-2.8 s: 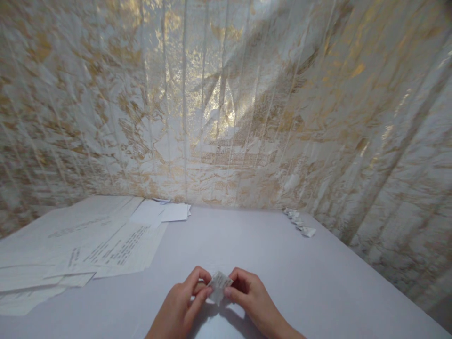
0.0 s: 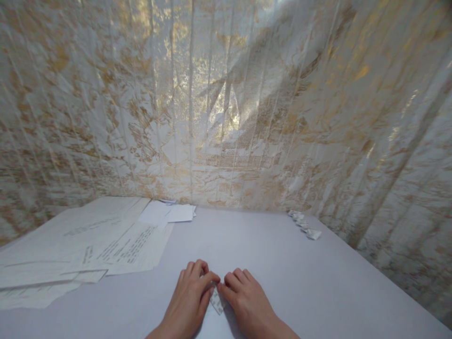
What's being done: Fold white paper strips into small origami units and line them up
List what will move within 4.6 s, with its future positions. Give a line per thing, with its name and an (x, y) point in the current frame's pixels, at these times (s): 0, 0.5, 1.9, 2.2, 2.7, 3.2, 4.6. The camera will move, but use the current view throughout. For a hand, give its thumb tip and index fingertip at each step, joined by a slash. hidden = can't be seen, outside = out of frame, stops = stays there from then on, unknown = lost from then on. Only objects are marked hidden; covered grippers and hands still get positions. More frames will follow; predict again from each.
small folded white origami paper: (218, 299) (221, 297) (216, 292) (220, 296) (222, 296) (222, 302) (220, 285)
left hand: (209, 288)/(220, 286) (210, 291)/(219, 288) (204, 289)/(207, 291) (201, 293)/(208, 289) (211, 286)/(213, 294) (218, 313)/(222, 296) (210, 285)/(211, 293)
right hand: (222, 297)/(217, 289) (241, 299)/(241, 307) (213, 309)/(210, 291) (230, 307)/(228, 294) (238, 297)/(231, 297) (234, 311)/(221, 295) (228, 287)/(227, 290)

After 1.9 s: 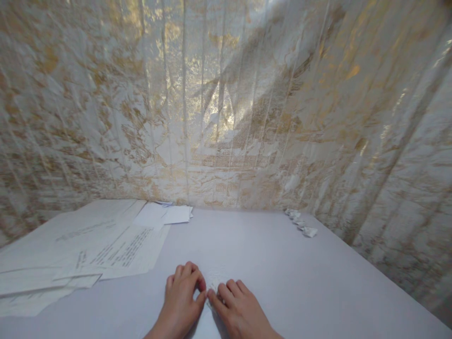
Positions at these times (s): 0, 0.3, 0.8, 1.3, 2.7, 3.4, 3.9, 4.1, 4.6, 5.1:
small folded white origami paper: (213, 293) (217, 297) (219, 297) (218, 303) (217, 285) (215, 287) (219, 288) (220, 287) (218, 287) (219, 282)
left hand: (200, 291)/(204, 292) (198, 294)/(205, 290) (207, 287)/(209, 295) (215, 315)/(219, 297) (207, 286)/(207, 295) (204, 288)/(218, 281) (209, 286)/(218, 284) (210, 287)/(218, 284) (217, 285)/(220, 286) (219, 281)/(216, 280)
right hand: (210, 311)/(207, 292) (227, 307)/(225, 295) (236, 297)/(228, 297) (231, 311)/(217, 296) (225, 288)/(224, 291) (224, 288)/(226, 287) (227, 290)/(225, 286) (236, 292)/(225, 284) (222, 290)/(217, 290) (225, 279)/(213, 278)

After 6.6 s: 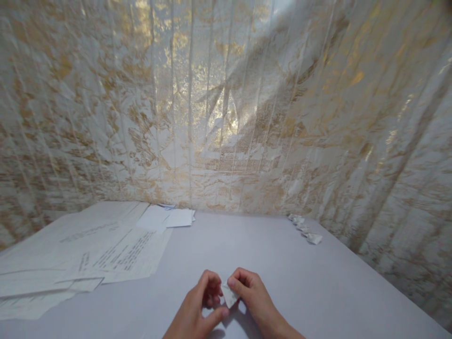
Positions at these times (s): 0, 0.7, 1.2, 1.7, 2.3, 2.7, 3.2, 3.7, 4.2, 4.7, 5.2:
small folded white origami paper: (230, 294) (220, 283) (221, 290) (220, 294) (230, 283) (214, 278) (217, 294) (221, 289) (221, 293) stops
left hand: (224, 307)/(222, 298) (215, 292)/(218, 285) (221, 286)/(213, 291) (219, 288)/(210, 288) (227, 300)/(232, 290) (217, 275)/(213, 281) (220, 287)/(216, 292) (227, 295)/(224, 295) (230, 294)/(222, 299) (224, 287)/(221, 304) (227, 289)/(219, 310)
right hand: (225, 280)/(230, 293) (224, 290)/(221, 285) (223, 286)/(226, 286) (222, 291)/(223, 285) (227, 286)/(229, 291) (224, 301)/(212, 282) (219, 307)/(214, 302) (222, 289)/(222, 296) (220, 293)/(218, 283) (219, 290)/(221, 287) (222, 288)/(226, 298)

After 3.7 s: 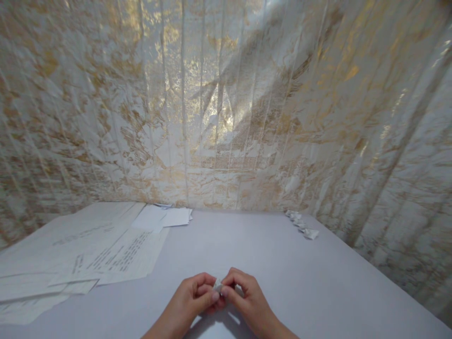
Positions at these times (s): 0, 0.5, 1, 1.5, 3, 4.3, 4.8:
small folded white origami paper: (218, 287) (219, 291) (219, 289) (219, 292) (219, 272) (221, 284) (222, 287)
left hand: (223, 292)/(221, 293) (227, 292)/(219, 296) (221, 285)/(218, 301) (224, 286)/(216, 307) (206, 271)/(207, 278) (219, 280)/(219, 306) (219, 282)/(222, 304)
right hand: (219, 287)/(220, 293) (217, 291)/(216, 280) (216, 288)/(218, 285) (219, 286)/(224, 295) (229, 270)/(232, 276) (223, 277)/(225, 287) (222, 279)/(223, 290)

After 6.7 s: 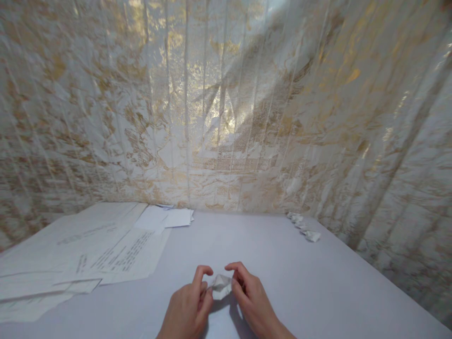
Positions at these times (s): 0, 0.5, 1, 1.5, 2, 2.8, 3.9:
small folded white origami paper: (221, 286) (221, 286) (219, 290) (220, 290) (216, 290) (321, 246) (322, 247)
left hand: (207, 289)/(213, 280) (213, 291)/(217, 284) (205, 294)/(212, 286) (206, 295)/(212, 284) (211, 297)/(214, 277) (210, 302)/(213, 279) (131, 263)/(131, 245)
right hand: (233, 281)/(224, 274) (229, 284)/(223, 276) (234, 293)/(222, 277) (231, 294)/(222, 272) (225, 289)/(218, 288) (322, 246)/(318, 247) (240, 283)/(226, 281)

